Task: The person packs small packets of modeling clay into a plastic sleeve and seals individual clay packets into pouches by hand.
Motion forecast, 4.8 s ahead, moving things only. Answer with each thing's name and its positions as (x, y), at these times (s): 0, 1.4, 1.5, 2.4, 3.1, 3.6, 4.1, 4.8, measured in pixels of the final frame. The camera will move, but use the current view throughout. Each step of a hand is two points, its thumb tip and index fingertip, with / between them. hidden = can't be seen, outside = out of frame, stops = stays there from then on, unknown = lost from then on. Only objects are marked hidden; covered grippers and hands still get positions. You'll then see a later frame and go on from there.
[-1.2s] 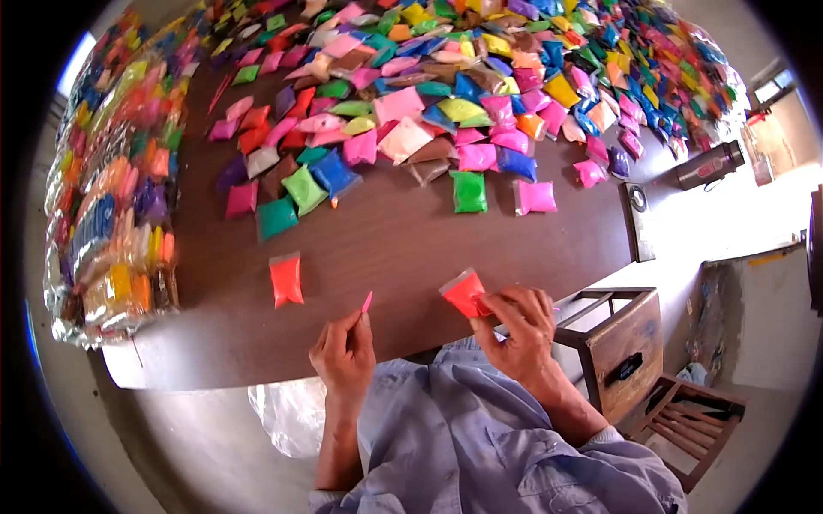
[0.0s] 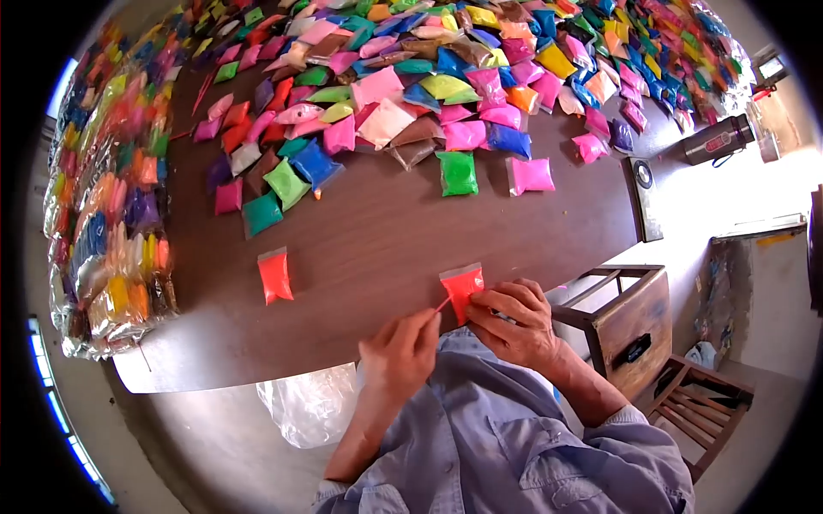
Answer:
red clay packet: (463, 290) (466, 289) (466, 288) (464, 289) (462, 292) (362, 271) (304, 265) (308, 265)
thin pink plastic tool: (441, 306) hidden hidden hidden (227, 307) (225, 301) stops
left hand: (432, 316)/(430, 314) (449, 286)/(449, 294) (445, 283)/(447, 290) (447, 297)/(444, 303) (229, 318)/(233, 325) (223, 311)/(224, 315) stops
right hand: (477, 321)/(470, 312) (477, 315)/(475, 306) (477, 315)/(475, 306) (476, 314)/(471, 309) (465, 326)/(461, 292) (367, 295)/(352, 270) (307, 291)/(293, 264) (363, 286)/(362, 280)

